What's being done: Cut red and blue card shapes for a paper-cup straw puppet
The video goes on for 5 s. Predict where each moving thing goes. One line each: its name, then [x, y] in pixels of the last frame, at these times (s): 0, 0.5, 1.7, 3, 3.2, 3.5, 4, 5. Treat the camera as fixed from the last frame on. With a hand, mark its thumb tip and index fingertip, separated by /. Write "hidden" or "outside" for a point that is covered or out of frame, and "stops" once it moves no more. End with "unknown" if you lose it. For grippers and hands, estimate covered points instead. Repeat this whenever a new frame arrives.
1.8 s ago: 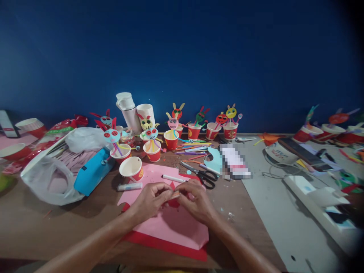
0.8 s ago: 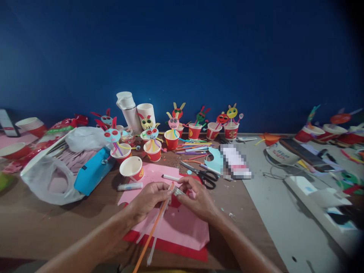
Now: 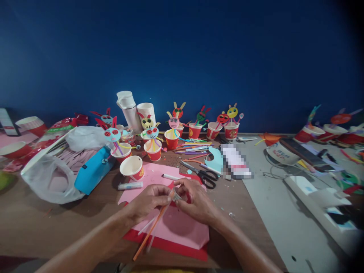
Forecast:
bundle of orange and pale straws: [154, 224] [152, 233] [166, 216] [165, 211] [165, 214] [168, 210] [170, 214] [180, 213]
clear tape roll: [177, 197] [174, 200] [166, 180] [162, 172] [162, 172] [166, 169] [168, 169] [173, 170]
black-handled scissors: [201, 174] [201, 174] [201, 174] [198, 175] [202, 179] [203, 197] [196, 205] [186, 206]
left hand: [173, 200]/[173, 201] [172, 198]/[169, 203] [161, 180]/[162, 181] [152, 176]/[155, 175] [152, 177]/[154, 176] [154, 176]/[154, 176] [155, 176]/[155, 177] [160, 179]/[160, 180]
right hand: [177, 199]/[174, 185] [174, 203]/[170, 185] [168, 179]/[163, 168] [207, 179]/[201, 173] [210, 185]/[204, 180] [217, 211]/[201, 202] [208, 223]/[195, 213] [195, 225]/[184, 212]

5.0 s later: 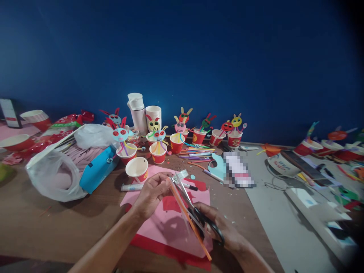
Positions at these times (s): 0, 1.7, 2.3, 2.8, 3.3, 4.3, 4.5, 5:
clear tape roll: [183, 174] [180, 178] [182, 178] [182, 177] [182, 177] [185, 182] [186, 183] [182, 177]
black-handled scissors: [196, 212] [215, 193] stops
left hand: [170, 182]/[169, 183] [173, 184]/[172, 185] [180, 188]/[179, 189] [182, 187]/[182, 187] [182, 187]/[181, 187] [184, 191]/[184, 191] [184, 191]/[183, 191] [179, 186]/[178, 187]
right hand: [206, 231]/[191, 217] [217, 203]/[215, 191] [197, 189]/[196, 183] [187, 186]/[186, 181] [189, 186]/[186, 184] [197, 176]/[196, 179] [199, 173]/[198, 176] [198, 175]/[197, 180]

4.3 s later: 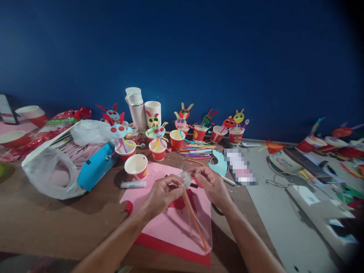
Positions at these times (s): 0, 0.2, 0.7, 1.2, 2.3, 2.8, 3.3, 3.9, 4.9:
bundle of orange and pale straws: [193, 216] [193, 218] [193, 213] [190, 209] [179, 159] [192, 174] [190, 176] [190, 173] [186, 173]
clear tape roll: [185, 179] [187, 180] [182, 174] [179, 174] [195, 163] stops
left hand: [184, 189]/[184, 189] [184, 189]/[184, 189] [179, 184]/[178, 185] [180, 187]/[180, 186] [165, 175]/[164, 174] [178, 187]/[186, 191] [185, 198]/[184, 209] [187, 196]/[185, 204] [188, 192]/[191, 197]
right hand: [197, 174]/[197, 177] [199, 171]/[199, 173] [199, 173]/[198, 177] [185, 178]/[183, 179] [187, 172]/[183, 171] [188, 178]/[186, 184] [184, 184]/[183, 188] [184, 185]/[181, 191] [183, 182]/[181, 182]

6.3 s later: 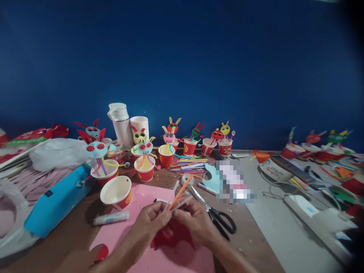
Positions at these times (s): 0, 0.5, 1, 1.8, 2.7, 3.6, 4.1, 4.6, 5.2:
bundle of orange and pale straws: [173, 203] [165, 203] [151, 202] [156, 205] [159, 206] [175, 216] [175, 220] [166, 241] [162, 241]
left hand: [173, 213]/[177, 218] [169, 209]/[168, 221] [159, 201]/[159, 207] [164, 204]/[163, 215] [166, 207]/[164, 215] [173, 216]/[168, 236] [173, 218]/[168, 237] [175, 216]/[175, 224] [172, 213]/[173, 223]
right hand: [175, 211]/[173, 209] [172, 212]/[171, 210] [179, 204]/[176, 203] [182, 202]/[180, 205] [189, 192]/[187, 194] [184, 199]/[182, 203] [183, 202]/[183, 204] [177, 212]/[176, 215] [179, 208]/[178, 214]

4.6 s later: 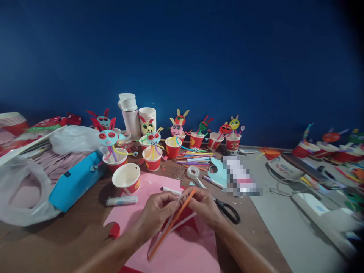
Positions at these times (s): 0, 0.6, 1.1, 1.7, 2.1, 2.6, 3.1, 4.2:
bundle of orange and pale straws: [172, 223] [169, 222] [168, 221] [169, 219] [161, 213] [155, 208] [157, 204] [161, 202]
left hand: [181, 202]/[182, 209] [179, 199]/[180, 208] [178, 202]/[177, 208] [177, 205]/[176, 210] [169, 193]/[172, 197] [155, 181]/[165, 196] [169, 188]/[170, 185] [178, 198]/[173, 201]
right hand: [183, 199]/[183, 202] [185, 195]/[185, 200] [187, 195]/[186, 197] [192, 189]/[191, 193] [189, 190]/[189, 195] [184, 196]/[184, 197] [185, 193]/[185, 192] [181, 195]/[181, 198]

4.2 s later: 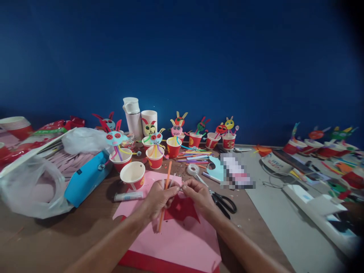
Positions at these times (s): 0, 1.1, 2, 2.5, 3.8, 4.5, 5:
left hand: [181, 189]/[177, 193] [178, 187]/[172, 192] [179, 185]/[175, 193] [181, 190]/[178, 193] [177, 189]/[176, 194] [179, 197]/[175, 204] [179, 195]/[177, 200]
right hand: [183, 187]/[183, 190] [182, 188]/[182, 190] [180, 190]/[181, 190] [181, 190]/[181, 189] [182, 189]/[179, 190] [182, 192]/[185, 198] [182, 193]/[181, 188]

